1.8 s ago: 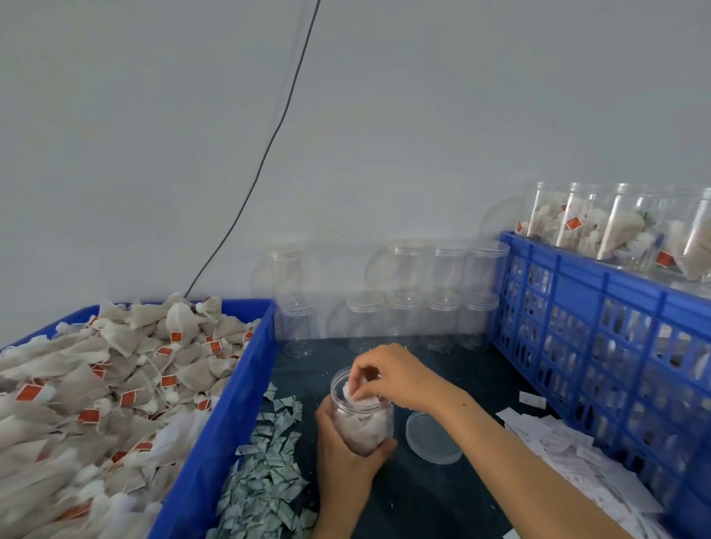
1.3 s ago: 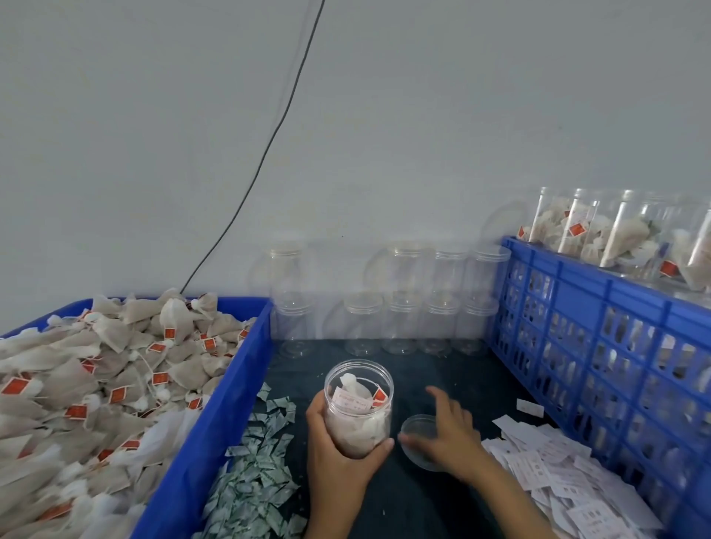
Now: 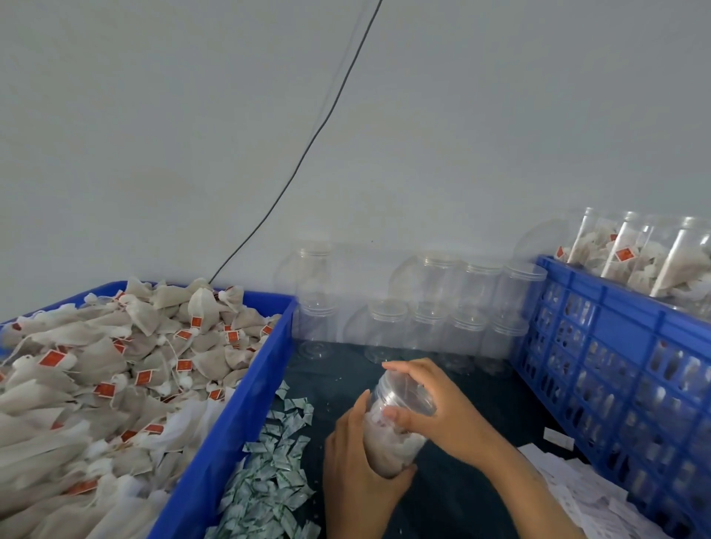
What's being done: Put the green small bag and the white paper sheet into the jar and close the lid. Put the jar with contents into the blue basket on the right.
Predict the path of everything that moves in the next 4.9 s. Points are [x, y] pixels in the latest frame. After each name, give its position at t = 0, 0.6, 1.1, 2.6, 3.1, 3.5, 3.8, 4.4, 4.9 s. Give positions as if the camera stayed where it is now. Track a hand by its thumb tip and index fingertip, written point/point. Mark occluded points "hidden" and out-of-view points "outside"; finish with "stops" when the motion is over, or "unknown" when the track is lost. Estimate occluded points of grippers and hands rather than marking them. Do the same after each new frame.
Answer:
clear plastic jar: [394, 429] [417, 466] [398, 445] [390, 426] [473, 348] [653, 253] outside outside outside
clear round lid: [407, 392] [425, 401] [406, 390] [394, 390] [485, 303] [696, 197] outside outside outside
left hand: [423, 472]/[368, 390] [428, 479]/[428, 426] [429, 472]/[386, 391] [430, 462]/[387, 401] [550, 382]/[472, 318] outside/[637, 236] outside/[689, 248] outside [631, 312]/[622, 287]
right hand: [379, 411]/[379, 357] [415, 388]/[385, 383] [378, 380]/[370, 363] [370, 412]/[396, 358] [471, 317]/[511, 277] [676, 193]/outside outside outside [710, 215]/[710, 186]

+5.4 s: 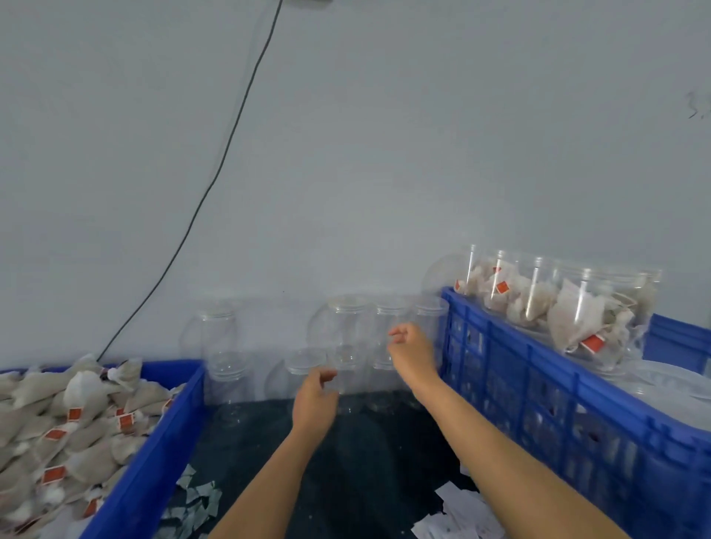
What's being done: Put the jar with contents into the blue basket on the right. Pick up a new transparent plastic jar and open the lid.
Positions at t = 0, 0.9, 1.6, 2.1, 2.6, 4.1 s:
clear plastic jar: [306, 374] [303, 393] [302, 467] [305, 508] [302, 506] [298, 530]
clear round lid: [307, 359] [303, 369] [313, 432] [321, 466] [323, 468] [331, 475]
left hand: [335, 387]/[333, 372] [311, 404]/[289, 380] [330, 505]/[273, 438] outside/[279, 487] outside/[284, 489] [258, 523]/outside
right hand: [394, 347]/[388, 335] [311, 406]/[314, 373] [283, 435]/[321, 406] [292, 493]/[334, 425] [329, 478]/[365, 428] [347, 474]/[320, 457]

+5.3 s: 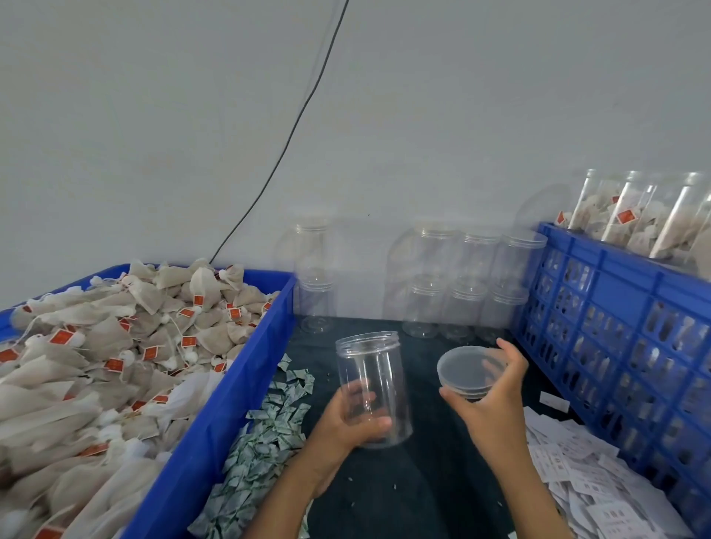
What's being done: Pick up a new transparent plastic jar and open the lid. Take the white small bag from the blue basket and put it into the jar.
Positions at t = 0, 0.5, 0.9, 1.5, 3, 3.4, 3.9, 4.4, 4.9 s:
clear plastic jar: [374, 390] [388, 410] [383, 404] [379, 395] stops
clear round lid: [472, 370] [463, 404] [456, 431] [434, 428] stops
bunch of white tea bags: hidden hidden hidden hidden hidden [138, 370] [167, 391] [171, 387] [144, 389]
left hand: [392, 432]/[374, 387] [407, 466]/[379, 394] [400, 460]/[369, 382] [327, 298]/[330, 285] [175, 354]/[163, 371] [114, 359]/[113, 355] [171, 393]/[185, 381] [174, 370]/[172, 360] [171, 362]/[185, 337]
right hand: [439, 394]/[490, 340] [432, 435]/[415, 364] [425, 451]/[406, 378] [383, 304]/[353, 288] [167, 386]/[172, 335] [200, 413]/[212, 394] [199, 343]/[198, 354] [207, 337]/[192, 346] [214, 339]/[208, 353]

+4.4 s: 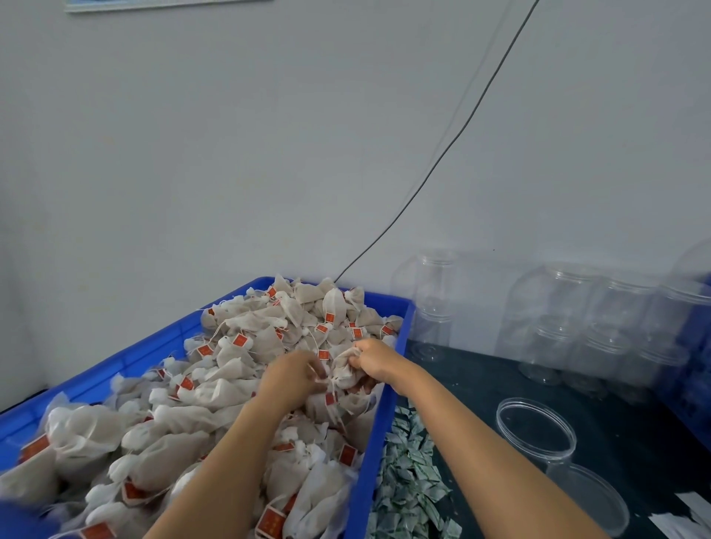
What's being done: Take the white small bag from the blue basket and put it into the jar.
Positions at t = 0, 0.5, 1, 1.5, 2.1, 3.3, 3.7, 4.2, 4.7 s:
bunch of white tea bags: [322, 398] [316, 401] [297, 372] [302, 375] [310, 379] [309, 380] [308, 379] [306, 394] [308, 392]
left hand: [325, 383]/[323, 374] [335, 380]/[349, 360] [301, 340]/[297, 336] [300, 346]/[298, 337] [308, 351]/[308, 347] [305, 342]/[305, 329] [302, 341]/[306, 327] [326, 364]/[311, 365] [312, 362]/[305, 374]
right hand: [354, 358]/[346, 366] [356, 360]/[351, 372] [353, 383]/[339, 376] [339, 388]/[334, 384] [355, 389]/[350, 380] [364, 386]/[360, 357] [351, 378]/[344, 371] [334, 367]/[327, 349] [331, 358]/[317, 341]

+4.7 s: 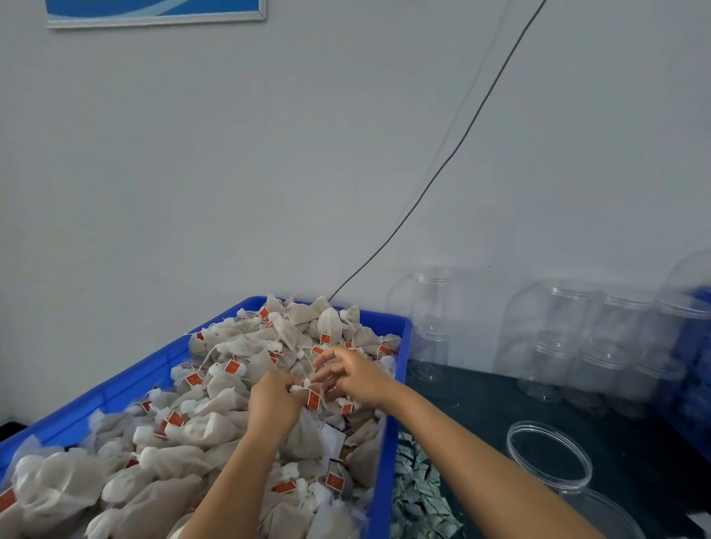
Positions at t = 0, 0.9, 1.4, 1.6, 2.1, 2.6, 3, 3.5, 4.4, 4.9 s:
bunch of white tea bags: [307, 422] [316, 409] [319, 401] [346, 381] [447, 393] [527, 391] [561, 419] [585, 421] [584, 413] [560, 429]
white tea bag: hidden hidden [350, 350] [386, 335] [544, 391] [580, 532] [580, 532] [580, 532] [580, 532] hidden
left hand: [310, 389]/[303, 403] [301, 378]/[312, 379] [311, 370]/[316, 371] [335, 349]/[337, 348] [424, 356]/[435, 370] [506, 349]/[513, 361] [547, 385]/[544, 373] [555, 387]/[540, 373] [491, 384]/[506, 383] [457, 425]/[481, 413]
right hand: [331, 384]/[315, 366] [344, 375]/[348, 378] [355, 346]/[346, 346] [383, 325]/[375, 333] [522, 378]/[528, 368] [560, 387]/[554, 387] [557, 404]/[557, 395] [600, 390]/[599, 389] [573, 394]/[576, 406] [552, 412]/[556, 422]

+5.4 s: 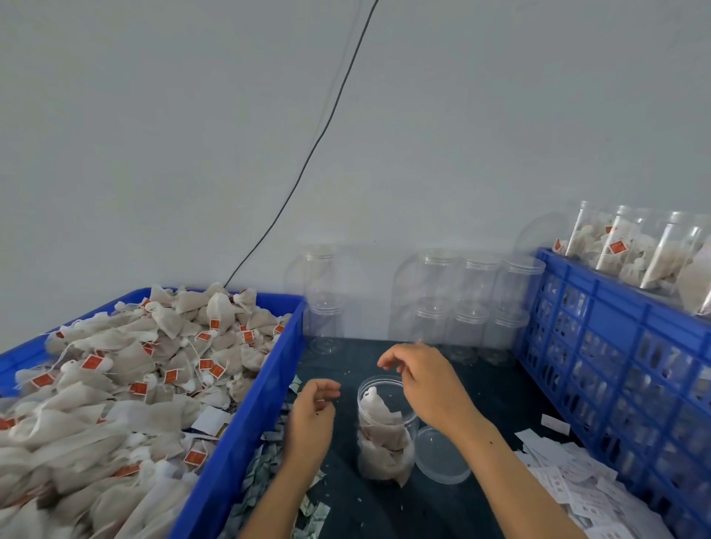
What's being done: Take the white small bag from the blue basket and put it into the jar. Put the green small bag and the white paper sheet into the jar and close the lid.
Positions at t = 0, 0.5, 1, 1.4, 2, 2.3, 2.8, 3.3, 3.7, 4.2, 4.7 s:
clear plastic jar: [387, 431] [384, 436] [388, 431] [388, 431] [388, 431] [388, 429] [386, 427] [388, 427] [386, 429] [386, 418] [398, 422]
clear round lid: [442, 456] [442, 456] [442, 456] [442, 456] [442, 456] [442, 456] [442, 456] [442, 456] [442, 456] [442, 456] [441, 431]
small green sachet: hidden hidden hidden [383, 370] [390, 402] [393, 418] [392, 419] [393, 418] [385, 415] [375, 413] hidden
white paper slip: [555, 425] [555, 425] [555, 425] [555, 425] [555, 425] [551, 422] [543, 418] [427, 366] [384, 410] [394, 411] [405, 416]
left hand: [325, 411]/[338, 390] [375, 462]/[374, 402] [320, 423]/[312, 420] [383, 372]/[382, 368] [403, 418]/[363, 359] [417, 458]/[364, 372] [413, 473]/[368, 390] [413, 462]/[371, 404] [418, 461]/[372, 402] [410, 460]/[369, 400] [419, 464]/[381, 392]
right hand: [408, 362]/[378, 361] [388, 405]/[372, 423] [466, 433]/[443, 417] [473, 444]/[451, 433] [519, 417]/[503, 398] [549, 415]/[543, 402] [561, 425]/[551, 420] [425, 358]/[424, 361] [380, 395]/[382, 405] [433, 413]/[446, 386] [423, 466]/[438, 380]

